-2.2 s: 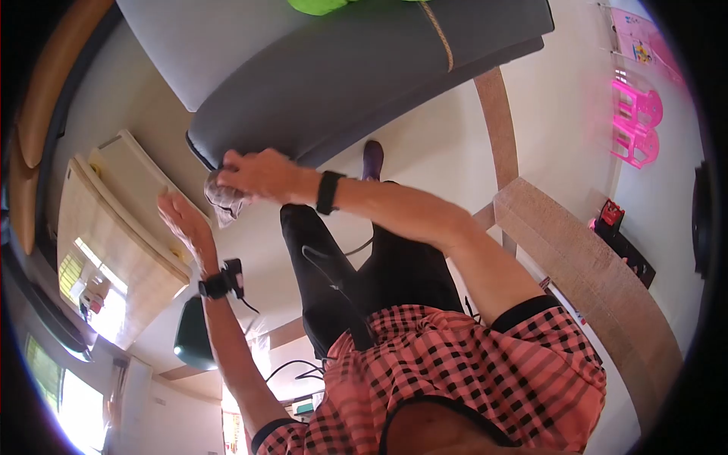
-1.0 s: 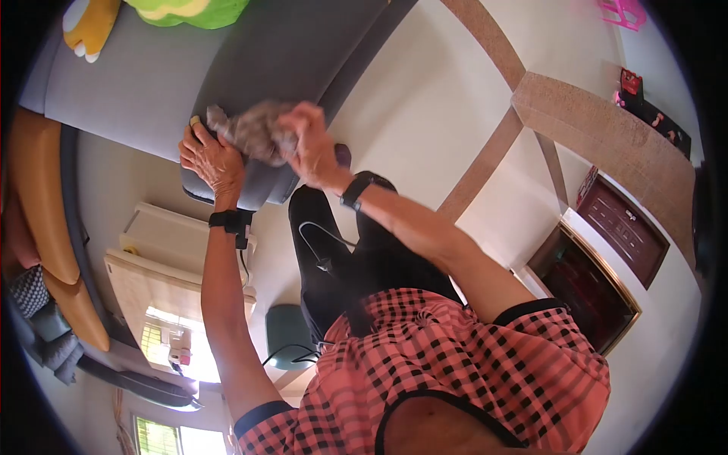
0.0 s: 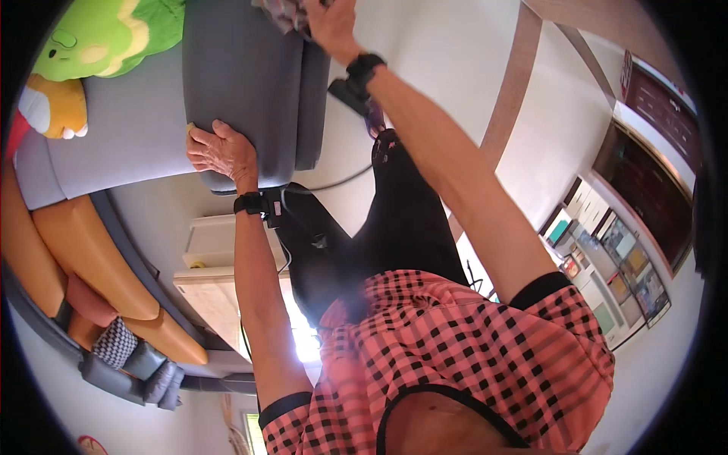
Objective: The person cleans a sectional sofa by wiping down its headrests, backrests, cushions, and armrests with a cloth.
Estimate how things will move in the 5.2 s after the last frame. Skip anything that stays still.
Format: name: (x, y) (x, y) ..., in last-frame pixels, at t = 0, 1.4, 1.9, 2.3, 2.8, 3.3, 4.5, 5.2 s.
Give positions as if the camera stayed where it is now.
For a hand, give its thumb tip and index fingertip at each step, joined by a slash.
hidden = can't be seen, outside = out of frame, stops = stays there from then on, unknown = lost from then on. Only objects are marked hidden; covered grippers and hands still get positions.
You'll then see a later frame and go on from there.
striped cleaning cloth: (284, 14) outside (342, 86) (336, 175) outside (331, 129) hidden (316, 128)
left hand: (217, 121)/(194, 126) (260, 16)/outside (288, 11)/outside (283, 8)/outside (285, 8)/outside (292, 8)/outside unknown
right hand: outside outside (327, 104)/(339, 75) (335, 177)/(346, 156) outside (329, 119)/(342, 106) unknown

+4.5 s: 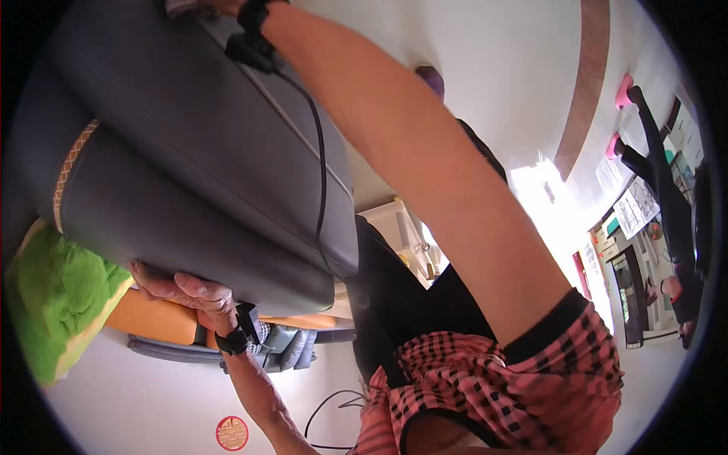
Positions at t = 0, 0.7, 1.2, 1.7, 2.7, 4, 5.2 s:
striped cleaning cloth: hidden (357, 155) (274, 50) (197, 5) (372, 211) (325, 331) (273, 310)

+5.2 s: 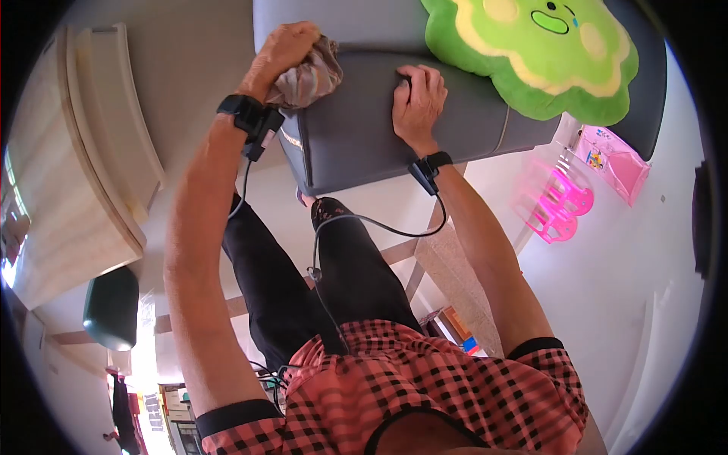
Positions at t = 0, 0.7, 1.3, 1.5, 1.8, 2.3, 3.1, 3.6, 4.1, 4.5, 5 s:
striped cleaning cloth: (309, 75) (367, 60) (277, 105) (264, 102) (261, 84) (245, 144) (251, 90) (266, 79) (256, 113) (263, 161) (263, 107)
left hand: (310, 36)/(314, 33) (377, 59)/(381, 52) (274, 100)/(270, 82) (275, 110)/(263, 96) (255, 84)/(255, 87) (227, 120)/(246, 126) (263, 94)/(242, 90) (258, 58)/(252, 54) (255, 110)/(251, 103) (272, 168)/(249, 146) (264, 109)/(246, 102)

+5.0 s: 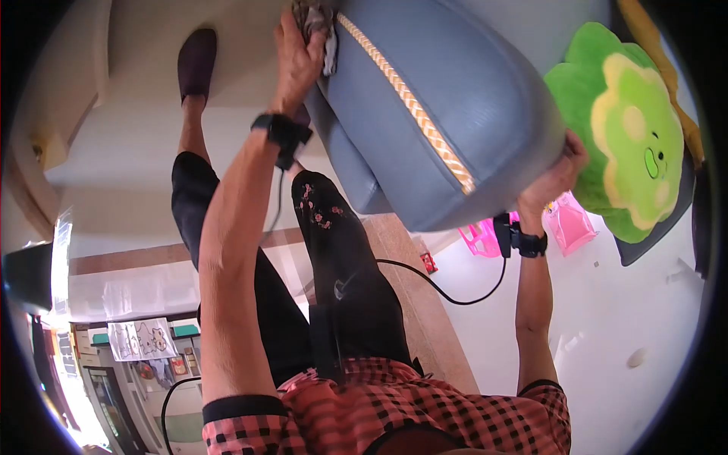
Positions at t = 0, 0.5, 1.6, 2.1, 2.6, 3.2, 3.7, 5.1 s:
striped cleaning cloth: (317, 28) (285, 63) (366, 146) (550, 109) (453, 198) (362, 234) (374, 301) hidden
left hand: (317, 32)/(294, 8) (288, 55)/(274, 50) (371, 154)/(354, 104) (567, 150)/(526, 45) (452, 233)/(437, 167) (373, 258)/(336, 223) (377, 325)/(343, 277) unknown
right hand: (553, 145)/(560, 131) (560, 151)/(558, 132) (571, 150)/(575, 136) (572, 154)/(579, 143) (577, 159)/(587, 152) (583, 166)/(591, 158) (582, 166)/(588, 152) (493, 218)/(567, 165)

